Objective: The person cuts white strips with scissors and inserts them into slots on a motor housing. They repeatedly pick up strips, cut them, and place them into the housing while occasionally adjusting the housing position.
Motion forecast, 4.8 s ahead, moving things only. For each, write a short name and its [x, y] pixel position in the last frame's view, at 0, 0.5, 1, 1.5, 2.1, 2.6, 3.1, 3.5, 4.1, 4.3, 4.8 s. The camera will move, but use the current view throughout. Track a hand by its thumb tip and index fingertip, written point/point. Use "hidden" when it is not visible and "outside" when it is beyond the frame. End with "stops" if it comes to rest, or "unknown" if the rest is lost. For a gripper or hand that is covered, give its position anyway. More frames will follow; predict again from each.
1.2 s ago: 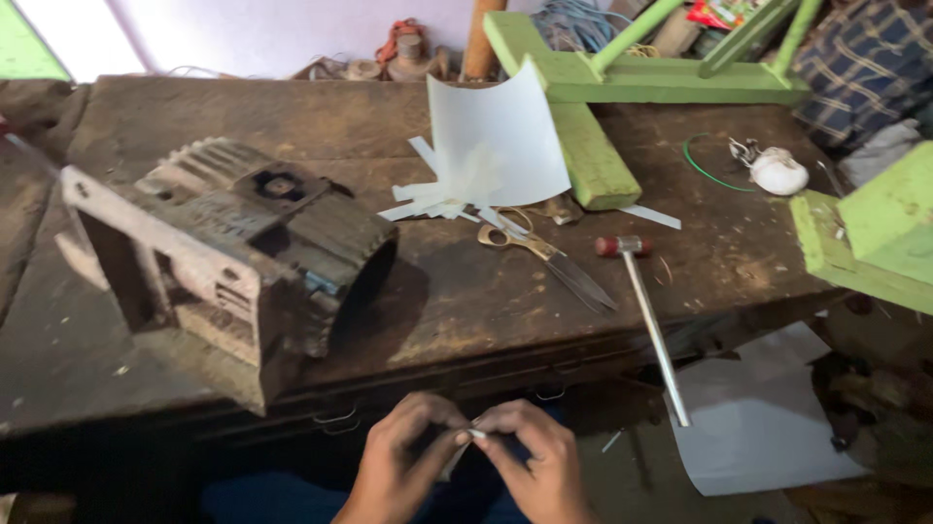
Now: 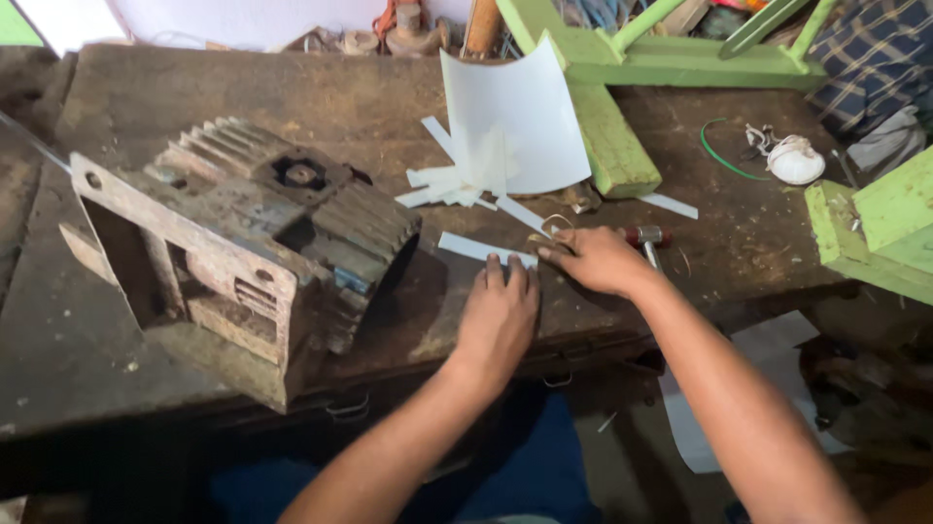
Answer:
white strip: [485, 250] [488, 254] [453, 252] [542, 295] [549, 350] [479, 251] [486, 252] [485, 248] [448, 244] [440, 267] [413, 342]
brass-handled scissors: [561, 243] [550, 247] [585, 232] [601, 308] [634, 343] [550, 257] [573, 234] [547, 235] [567, 212] [584, 244] [584, 244]
left hand: [525, 301]/[527, 266] [529, 292]/[529, 277] [527, 259]/[539, 239] [554, 403]/[558, 384] [538, 326]/[529, 304] [513, 299]/[517, 281] [523, 298]/[530, 264] [522, 285]/[529, 270] [520, 255]/[542, 234] [486, 281]/[495, 253] [389, 367]/[380, 343]
right hand: [543, 253]/[546, 242] [554, 252]/[554, 241] [563, 242]/[570, 241] [551, 306]/[548, 298] [569, 323]/[577, 306] [544, 260]/[556, 250] [545, 246]/[552, 238] [546, 245]/[550, 232] [550, 222]/[581, 191] [531, 283]/[550, 251] [418, 348]/[420, 321]

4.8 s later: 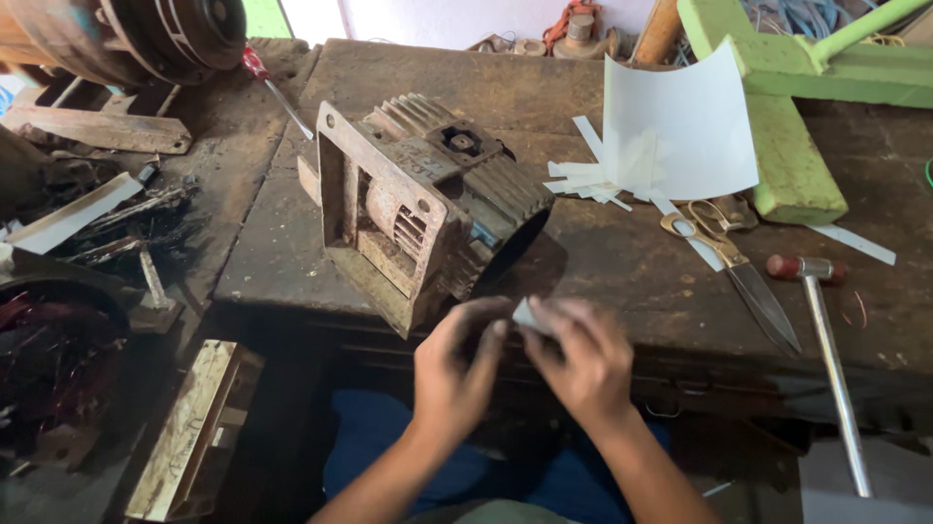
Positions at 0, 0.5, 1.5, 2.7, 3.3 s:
left hand: [502, 329]/[499, 306] [480, 361]/[477, 341] [490, 387]/[487, 367] [479, 391]/[479, 376] [495, 397]/[495, 381]
right hand: [530, 322]/[538, 296] [506, 255]/[508, 234] [502, 262]/[508, 237] [496, 255]/[504, 230] [498, 288]/[493, 247]

